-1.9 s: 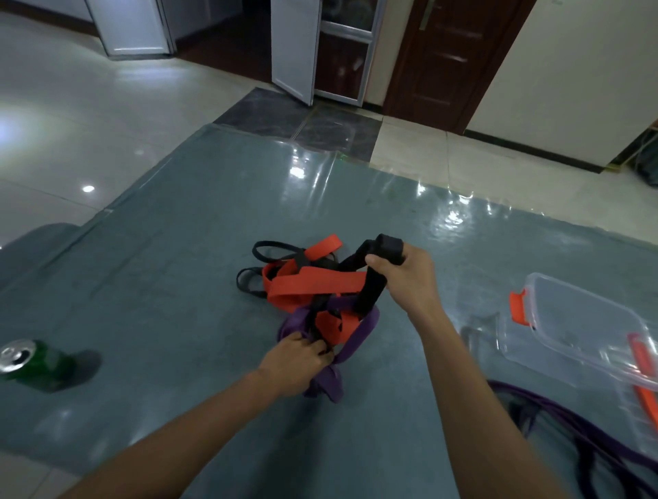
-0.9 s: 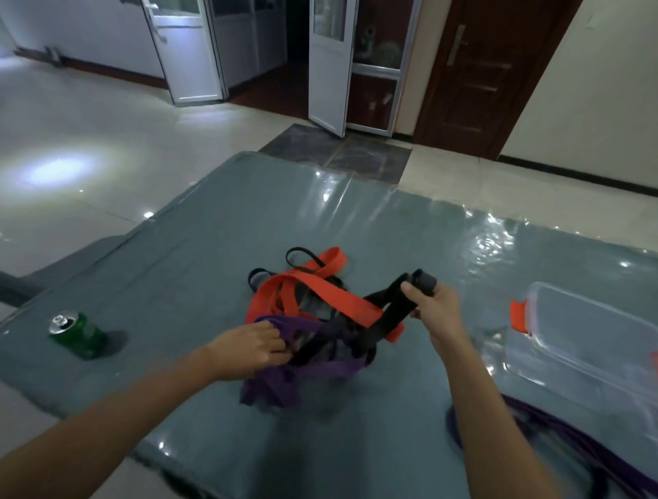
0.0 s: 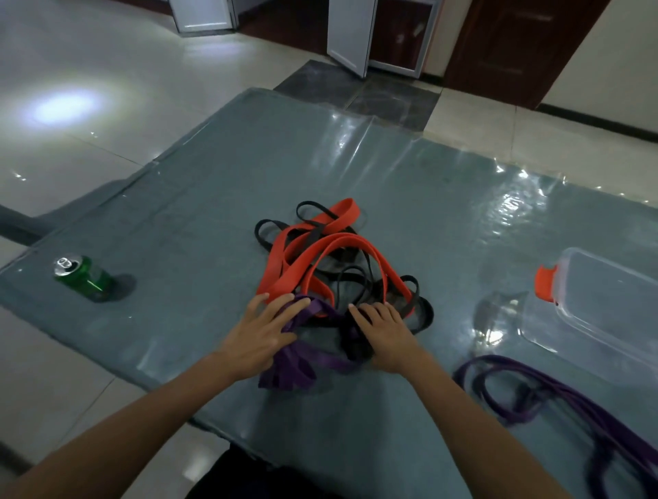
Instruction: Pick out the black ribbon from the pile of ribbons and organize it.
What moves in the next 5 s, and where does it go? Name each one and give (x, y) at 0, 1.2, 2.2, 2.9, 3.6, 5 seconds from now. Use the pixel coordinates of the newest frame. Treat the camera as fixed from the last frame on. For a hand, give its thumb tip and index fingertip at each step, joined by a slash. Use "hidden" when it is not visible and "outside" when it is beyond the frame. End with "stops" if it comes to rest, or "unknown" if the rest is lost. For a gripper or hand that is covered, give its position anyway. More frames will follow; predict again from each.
purple ribbon: (298, 355) (309, 266) (307, 302) (318, 347) (318, 315) (302, 355)
orange ribbon: (319, 252) (349, 226) (335, 238) (335, 238) (337, 232) (340, 269)
wide black ribbon: (355, 329) (394, 196) (392, 255) (368, 306) (371, 286) (391, 370)
left hand: (262, 356)/(285, 343) (289, 252)/(296, 248) (280, 288)/(294, 284) (291, 337)/(303, 332) (300, 300)/(313, 294) (279, 336)/(295, 334)
right hand: (369, 360)/(355, 304) (410, 182)/(418, 183) (406, 236)/(412, 236) (365, 333)/(360, 285) (369, 268)/(353, 241) (368, 338)/(371, 287)

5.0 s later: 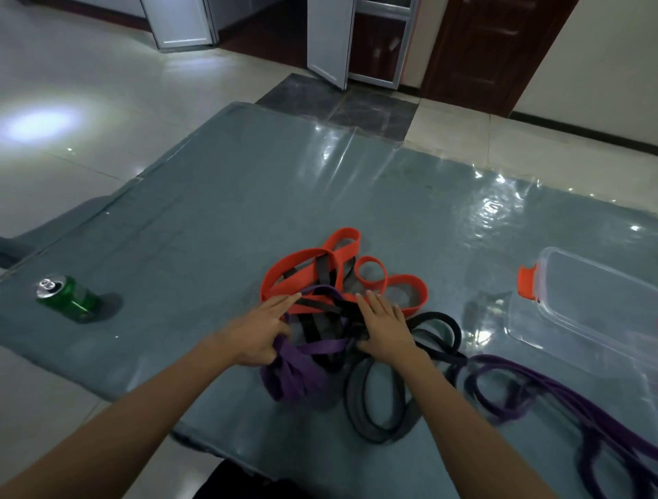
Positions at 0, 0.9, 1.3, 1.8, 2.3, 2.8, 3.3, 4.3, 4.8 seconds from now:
purple ribbon: (296, 365) (292, 358) (288, 341) (279, 333) (285, 350) (282, 359) (287, 348) (296, 342) (288, 343)
orange ribbon: (334, 273) (334, 273) (334, 273) (334, 273) (334, 273) (334, 273) (334, 273) (305, 260) (305, 275)
wide black ribbon: (386, 376) (375, 360) (364, 306) (383, 277) (382, 352) (380, 353) (375, 351) (371, 303) (374, 344)
left hand: (273, 347)/(288, 344) (273, 339)/(291, 330) (274, 323)/(286, 315) (260, 325)/(269, 316) (265, 343)/(281, 329) (255, 347)/(284, 333) (268, 339)/(281, 324) (282, 334)/(306, 319) (267, 336)/(289, 319)
right hand: (361, 344)/(361, 294) (341, 339)/(343, 333) (332, 251)/(328, 254) (405, 225)/(396, 216) (361, 319)/(385, 266) (331, 309)/(325, 282) (341, 295)/(339, 292) (372, 255)/(355, 242) (353, 322)/(346, 262)

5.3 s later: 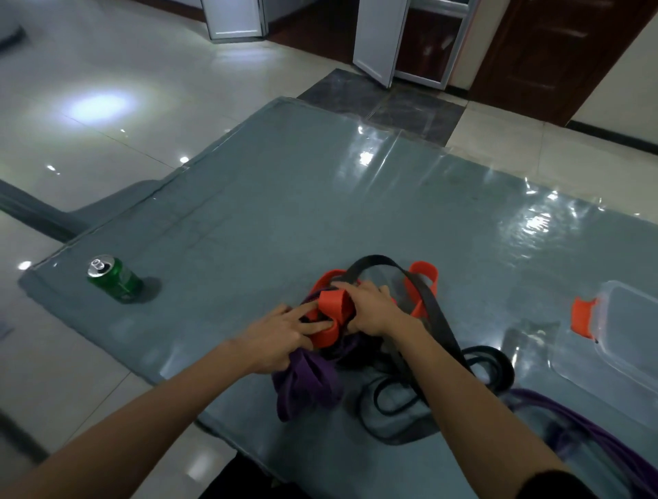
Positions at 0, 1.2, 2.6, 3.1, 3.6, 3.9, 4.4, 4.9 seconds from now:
purple ribbon: (305, 378) (305, 366) (317, 360) (291, 361) (289, 370) (289, 370) (292, 353) (310, 293)
orange ribbon: (334, 307) (345, 296) (395, 305) (369, 290) (369, 290) (369, 290) (363, 282) (398, 194)
wide black ribbon: (422, 355) (422, 355) (422, 355) (422, 355) (422, 355) (387, 342) (387, 336) (413, 289)
thin black ribbon: hidden hidden (395, 294) (371, 291) (371, 291) (350, 280) (364, 255) (432, 186)
left hand: (287, 352)/(315, 352) (296, 345)/(309, 342) (292, 329)/(317, 327) (302, 325)/(328, 303) (318, 334)/(319, 325) (317, 333)/(306, 330) (318, 298)/(315, 293) (333, 207)/(330, 201)
right hand: (347, 331)/(334, 282) (353, 306)/(356, 295) (433, 321)/(443, 318) (414, 328)/(429, 298) (402, 306)/(374, 270) (382, 294)/(363, 255) (386, 271)/(390, 265) (441, 179)/(438, 176)

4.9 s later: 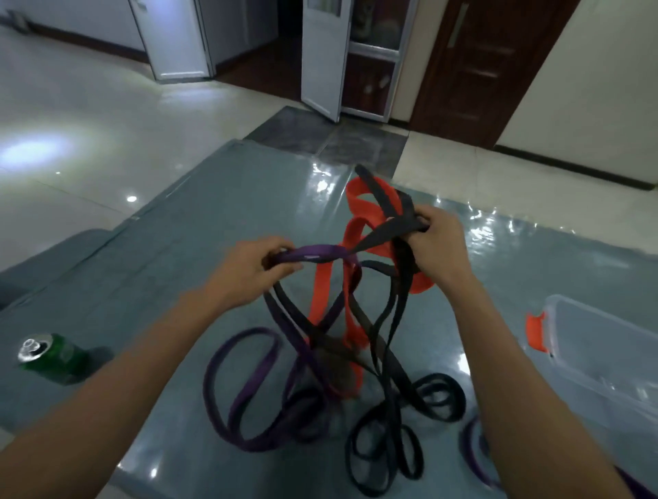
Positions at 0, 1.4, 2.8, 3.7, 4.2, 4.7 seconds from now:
purple ribbon: (283, 355) (261, 391) (232, 367) (246, 355) (243, 347) (239, 353)
orange ribbon: (360, 247) (364, 328) (359, 328) (343, 298) (382, 323) (395, 359)
wide black ribbon: (386, 340) (386, 403) stops
thin black ribbon: (391, 237) (392, 358) stops
left hand: (298, 262)/(294, 255) (328, 391)/(299, 387) (222, 381)/(223, 376) (295, 364)/(292, 340) (241, 356)/(247, 342) (237, 365)/(241, 354)
right hand: (398, 227)/(395, 224) (382, 343)/(381, 308) (360, 340)/(360, 309) (349, 289)/(348, 286) (412, 316)/(403, 310) (435, 373)/(424, 354)

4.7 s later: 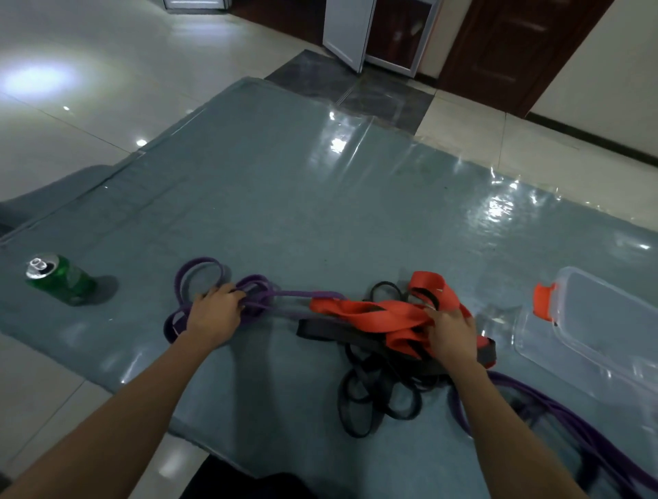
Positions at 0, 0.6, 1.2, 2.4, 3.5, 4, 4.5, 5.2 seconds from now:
purple ribbon: (242, 293) (227, 307) (218, 306) (213, 309) (264, 275) (525, 462) outside outside
orange ribbon: (396, 314) (382, 312) (360, 296) (380, 314) stops
left hand: (239, 304)/(244, 295) (264, 336)/(267, 305) (254, 326)/(267, 305) (205, 308)/(176, 275) (239, 288)/(252, 258) (495, 472)/(530, 434) outside/(637, 493) outside/(569, 460)
right hand: (434, 330)/(425, 312) (349, 332)/(322, 290) (331, 285)/(320, 269) (249, 328)/(227, 282) (284, 274)/(275, 254) (565, 490)/(559, 452) outside/(643, 491) outside/(594, 464)

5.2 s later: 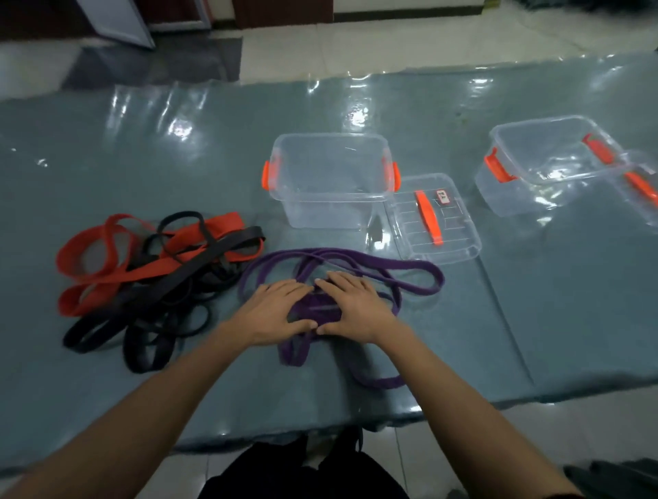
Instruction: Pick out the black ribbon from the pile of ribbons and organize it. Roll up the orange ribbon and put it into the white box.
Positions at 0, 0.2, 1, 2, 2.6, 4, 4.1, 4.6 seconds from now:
purple ribbon: (314, 314) (290, 311) (290, 311) (290, 311) (290, 311) (290, 311) (290, 311) hidden
wide black ribbon: (159, 293) (159, 293) (159, 293) (76, 264) (73, 303) (97, 308) stops
thin black ribbon: (183, 239) (183, 239) (183, 239) (130, 240) (138, 252) (68, 150) (53, 150) outside
left hand: (317, 320)/(311, 284) (270, 306)/(269, 282) (142, 312)/(147, 281) (33, 298)/(47, 261) (19, 344)/(36, 298) (49, 263)/(51, 281) outside/(5, 254) outside
right hand: (317, 327)/(320, 276) (293, 322)/(293, 278) (188, 280)/(193, 244) (114, 251)/(107, 243) (125, 274)/(123, 267) outside (41, 127)/(56, 138) (61, 206)/(86, 215)

